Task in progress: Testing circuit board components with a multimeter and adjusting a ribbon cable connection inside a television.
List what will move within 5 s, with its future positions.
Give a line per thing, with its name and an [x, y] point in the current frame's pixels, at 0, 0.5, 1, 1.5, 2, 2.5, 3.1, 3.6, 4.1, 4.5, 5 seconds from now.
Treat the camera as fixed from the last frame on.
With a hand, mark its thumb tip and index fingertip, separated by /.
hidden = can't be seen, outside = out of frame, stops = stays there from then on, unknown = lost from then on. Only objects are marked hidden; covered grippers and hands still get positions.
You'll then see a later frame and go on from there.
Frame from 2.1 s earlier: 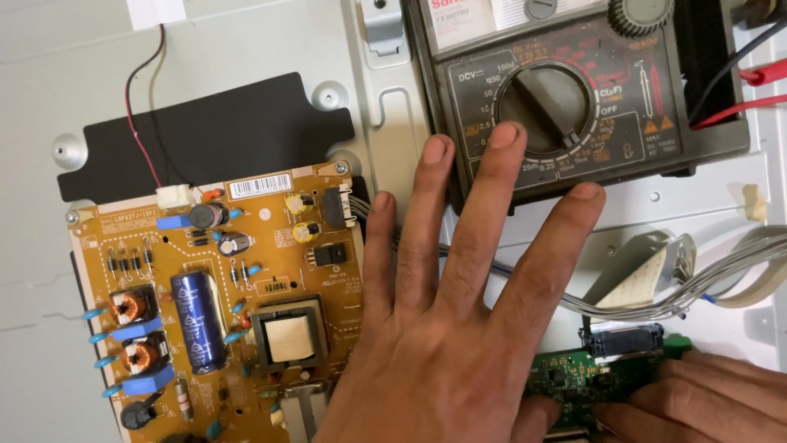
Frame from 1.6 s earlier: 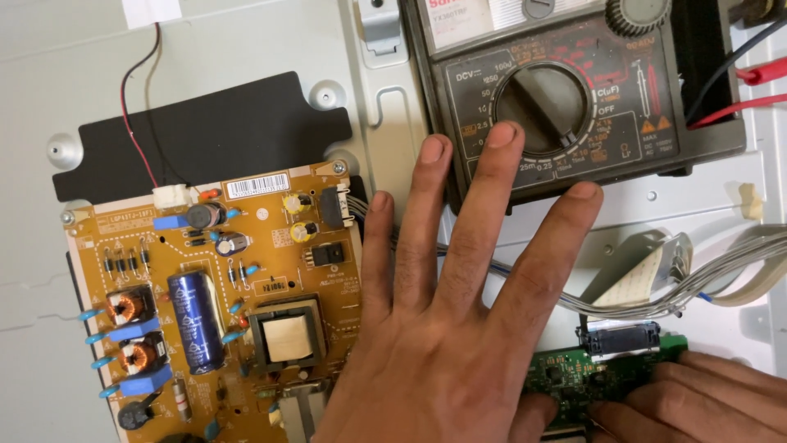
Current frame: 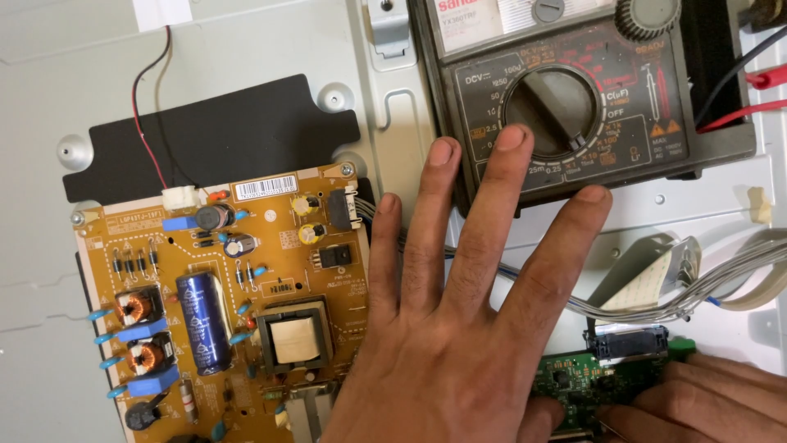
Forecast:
left hand: [550, 398]/[593, 198] [548, 397]/[594, 201] [548, 402]/[599, 205] [546, 402]/[595, 200] [545, 403]/[598, 202] [547, 401]/[601, 204] [545, 402]/[600, 207] [548, 404]/[603, 201] [551, 402]/[604, 201] [552, 403]/[604, 201] [582, 406]/[598, 199]
right hand: [603, 432]/[605, 424] [595, 438]/[601, 425] [584, 434]/[598, 413] [588, 439]/[605, 419] [589, 436]/[604, 420] [588, 434]/[606, 417] [589, 433]/[606, 420] [589, 436]/[607, 419] [594, 435]/[611, 416] [590, 436]/[609, 419] [636, 438]/[652, 416]

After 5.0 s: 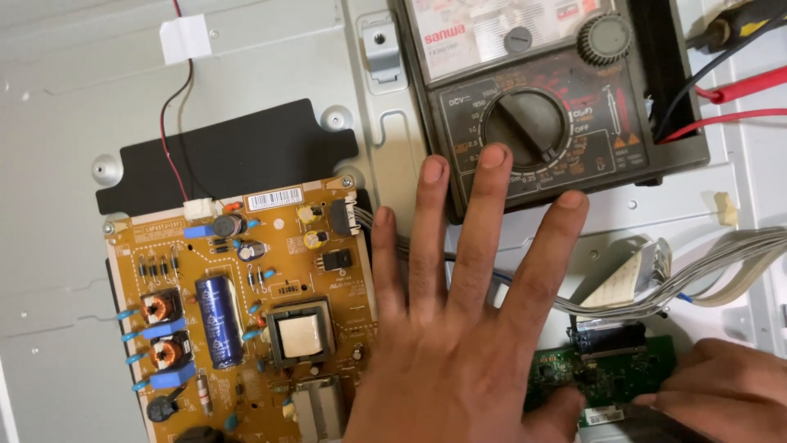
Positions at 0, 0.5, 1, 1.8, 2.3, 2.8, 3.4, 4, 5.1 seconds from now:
left hand: [577, 397]/[575, 200] [530, 380]/[578, 205] stops
right hand: [633, 433]/[647, 410] [608, 420]/[608, 415] [594, 411]/[584, 412] stops

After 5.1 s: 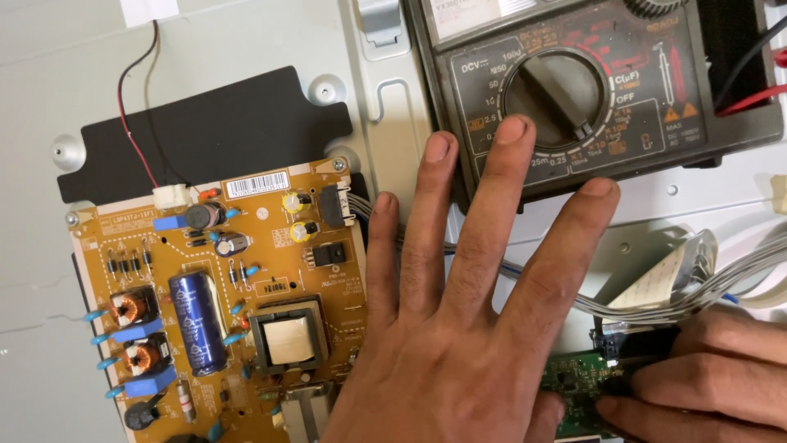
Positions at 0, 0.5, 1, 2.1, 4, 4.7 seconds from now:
left hand: [540, 386]/[596, 196] [538, 384]/[596, 194] [535, 385]/[595, 194] [542, 385]/[599, 192] outside [532, 426]/[573, 225]
right hand: [606, 416]/[598, 420] [606, 421]/[597, 422] [604, 420]/[599, 420] [607, 431]/[599, 425] [634, 334]/[613, 298] outside/[587, 417]

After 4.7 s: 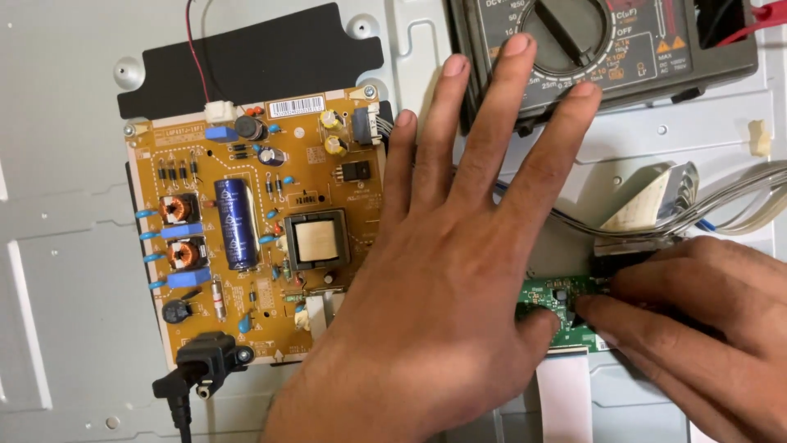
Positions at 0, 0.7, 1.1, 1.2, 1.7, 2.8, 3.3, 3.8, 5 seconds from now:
right hand: [606, 338]/[583, 307] [597, 332]/[583, 311] [602, 341]/[582, 315] [604, 343]/[585, 312] [603, 349]/[585, 320] [607, 346]/[584, 323] [597, 344]/[584, 325] stops

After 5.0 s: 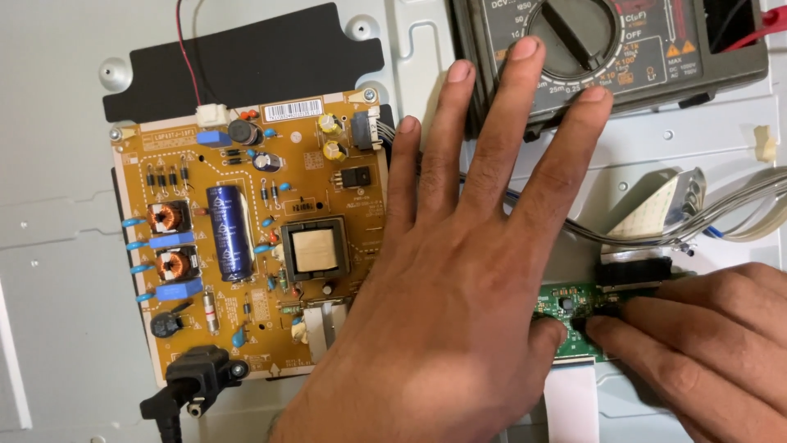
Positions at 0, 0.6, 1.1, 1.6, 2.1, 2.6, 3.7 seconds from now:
short thin metal wire: hidden hidden hidden hidden [655, 322] [647, 294] hidden
left hand: [531, 318]/[588, 96] [539, 319]/[594, 96] [542, 323]/[596, 93] [543, 326]/[601, 95] [597, 326]/[633, 55] [607, 318]/[649, 88] [576, 317]/[567, 47]
right hand: [596, 358]/[585, 334] [601, 354]/[588, 335] [603, 358]/[589, 336] [610, 359]/[590, 335] [684, 341]/[680, 320] [674, 302]/[668, 284] [717, 284]/[702, 287]

